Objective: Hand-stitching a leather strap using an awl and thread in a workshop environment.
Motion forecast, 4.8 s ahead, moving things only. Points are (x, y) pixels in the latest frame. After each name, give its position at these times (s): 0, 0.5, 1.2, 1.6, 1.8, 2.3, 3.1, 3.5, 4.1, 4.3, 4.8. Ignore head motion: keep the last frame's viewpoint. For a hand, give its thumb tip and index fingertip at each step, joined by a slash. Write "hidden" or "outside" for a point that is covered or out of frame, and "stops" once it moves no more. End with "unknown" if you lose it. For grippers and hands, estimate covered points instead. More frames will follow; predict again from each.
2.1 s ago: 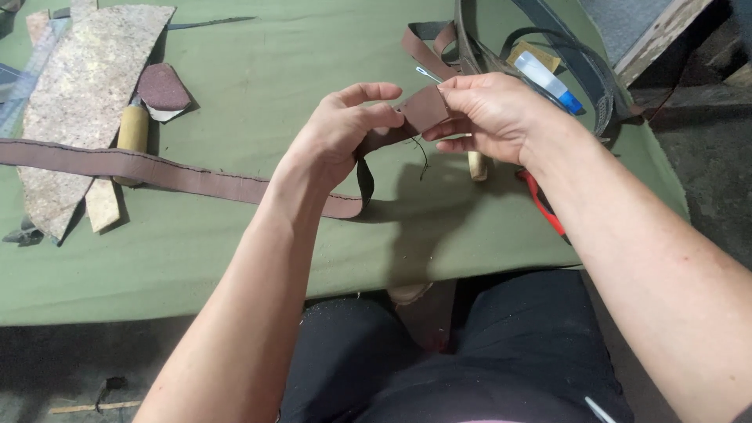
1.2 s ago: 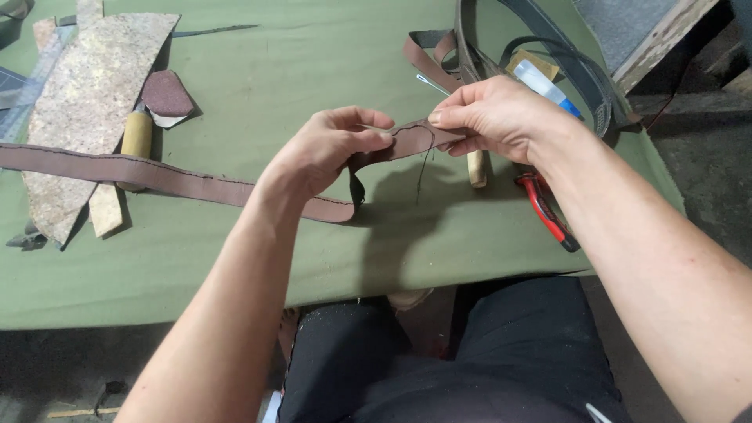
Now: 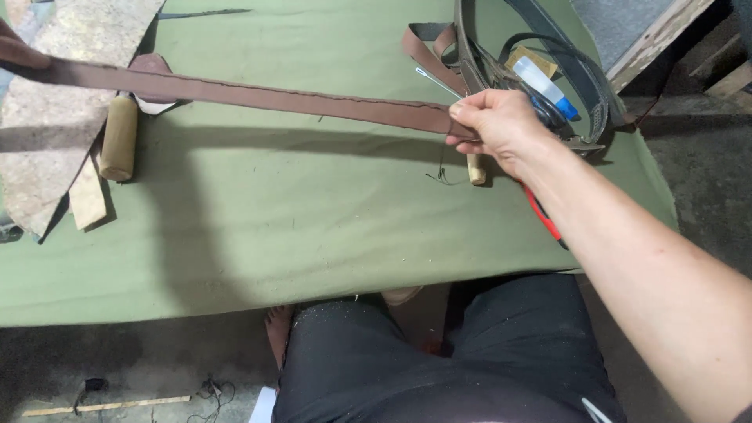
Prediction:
brown stitched leather strap: (241, 96) (222, 121) (253, 127) (246, 126) (245, 125) (243, 124) (243, 128) (239, 130) stops
wooden-handled awl: (476, 167) (476, 167) (476, 167) (476, 167) (476, 167) (476, 167) (476, 167) (476, 167) (476, 167) (483, 148) (487, 149)
dark stitching thread: (443, 165) (432, 176) (433, 180) (416, 177) (417, 176) (409, 181) (406, 179) (400, 177) (398, 161) (402, 162) (403, 167)
left hand: (146, 69)/(151, 68) (371, 111)/(379, 100) (425, 138)/(416, 137) (414, 134)/(418, 118) (417, 135)/(418, 125) (417, 133)/(413, 131) (409, 129)/(409, 120) (409, 128)/(408, 118) (394, 100)/(388, 96) (402, 106)/(395, 99) (408, 119)/(403, 114)
right hand: (454, 108)/(458, 108) (434, 130)/(438, 131) (432, 122)/(431, 122) (432, 121)/(431, 123) (432, 122)/(430, 123) (431, 123)/(428, 123) (448, 123)/(444, 115) (449, 122)/(443, 122) (463, 143)/(473, 144) (461, 172)/(482, 152) (472, 152)/(485, 155)

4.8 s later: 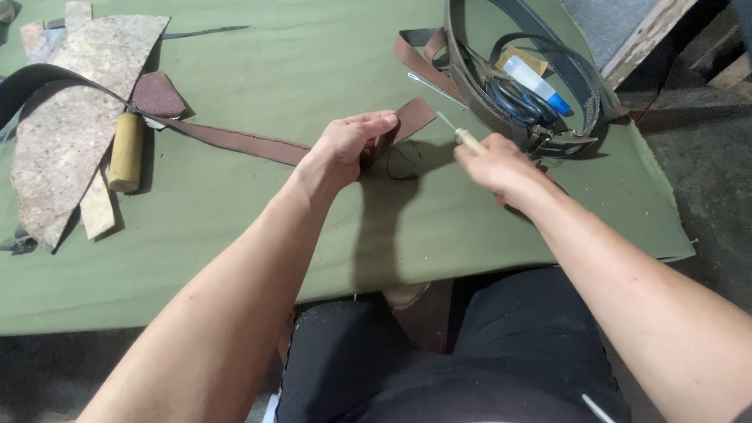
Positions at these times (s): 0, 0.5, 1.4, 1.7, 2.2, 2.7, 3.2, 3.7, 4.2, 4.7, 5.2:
wooden-handled awl: (469, 142) (461, 144) (425, 140) (423, 140) (425, 149) (448, 189) (455, 185) (436, 187) (428, 187) (422, 181) (430, 183)
left hand: (400, 121)/(395, 117) (399, 118)/(391, 116) (403, 123)/(398, 120) (403, 127)/(398, 123) (409, 128)/(404, 126) (410, 143)/(409, 138) (411, 147)/(411, 140) (412, 137)/(407, 131) (408, 136)/(404, 132) (405, 136)/(401, 130) (388, 119)/(388, 121)
right hand: (465, 151)/(478, 153) (452, 123)/(458, 97) (429, 142)/(419, 131) (428, 143)/(419, 133) (427, 150)/(427, 127) (414, 167)/(422, 136) (414, 163)/(426, 142) (405, 152)/(410, 130) (407, 149)/(410, 128) (404, 147)/(407, 132) (394, 139)/(402, 115)

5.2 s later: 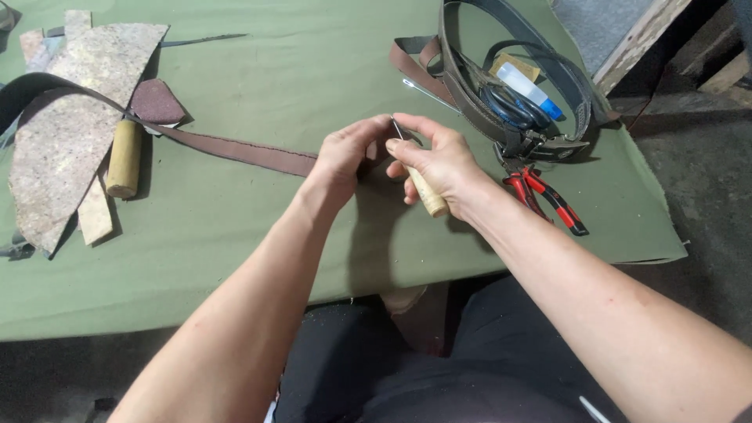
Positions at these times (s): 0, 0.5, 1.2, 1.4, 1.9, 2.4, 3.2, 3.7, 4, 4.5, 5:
brown stitched leather strap: (241, 152) (235, 150) (298, 163) (298, 163) (292, 162) (222, 148) (237, 149) stops
wooden-handled awl: (423, 186) (424, 193) (428, 194) (426, 194) (426, 197) (429, 198) (427, 199) (410, 149) stops
dark stitching thread: hidden (383, 120) (394, 107) (394, 101) (373, 97) (385, 105) (390, 110) (388, 108) (389, 169) stops
left hand: (383, 124)/(383, 126) (379, 114)/(381, 106) (402, 94)/(403, 87) (407, 88)/(406, 77) (353, 80)/(353, 65) (320, 115)/(320, 97) (388, 105)/(393, 114) (384, 104)/(384, 111) stops
right hand: (389, 143)/(396, 120) (394, 157)/(395, 118) (400, 159)/(394, 122) (399, 157)/(399, 114) (402, 162)/(390, 106) (406, 157)/(397, 103) (400, 153)/(393, 105) (395, 151)/(425, 93) (397, 147)/(414, 135) (401, 153)/(390, 119) (401, 146)/(395, 109)

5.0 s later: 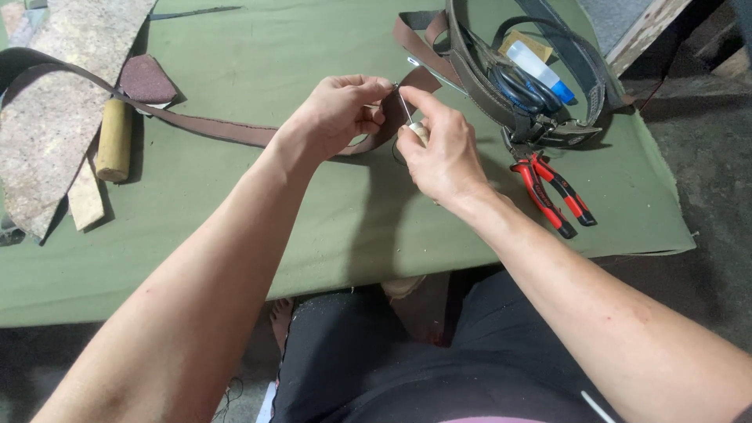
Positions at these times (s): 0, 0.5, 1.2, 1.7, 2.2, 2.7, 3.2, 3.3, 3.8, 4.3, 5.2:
wooden-handled awl: (418, 132) (419, 130) (433, 174) (422, 124) (421, 129) (433, 174) (430, 169) (431, 172) (430, 163) (436, 179) (422, 146)
dark stitching thread: (395, 153) (397, 150) (397, 146) (393, 82) (388, 86) (398, 145) (397, 145) (397, 145) hidden hidden hidden
left hand: (389, 83)/(389, 96) (390, 82)/(390, 93) (398, 84)/(391, 88) (381, 77)/(394, 78) (371, 93)/(390, 83) (398, 89)/(395, 83) (403, 89)/(404, 94) (401, 88)/(404, 92) (403, 102)/(406, 97) (413, 101)/(411, 109) (404, 105)/(392, 125)
right hand: (408, 131)/(402, 91) (411, 127)/(404, 86) (410, 122)/(405, 80) (411, 125)/(413, 88) (406, 134)/(407, 97) (409, 113)/(405, 84) (417, 119)/(423, 72) (414, 118)/(429, 72) (414, 120)/(415, 97) (415, 128)/(414, 105) (408, 151)/(394, 122)

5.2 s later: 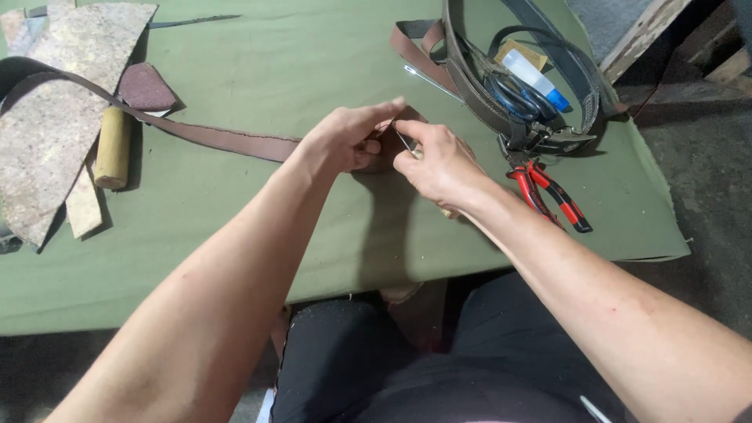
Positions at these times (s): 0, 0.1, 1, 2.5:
wooden-handled awl: (417, 153) (416, 153) (435, 203) (451, 155)
right hand: (403, 158)/(390, 129) (408, 159)/(394, 129) (411, 146)/(403, 132) (426, 128)/(406, 122)

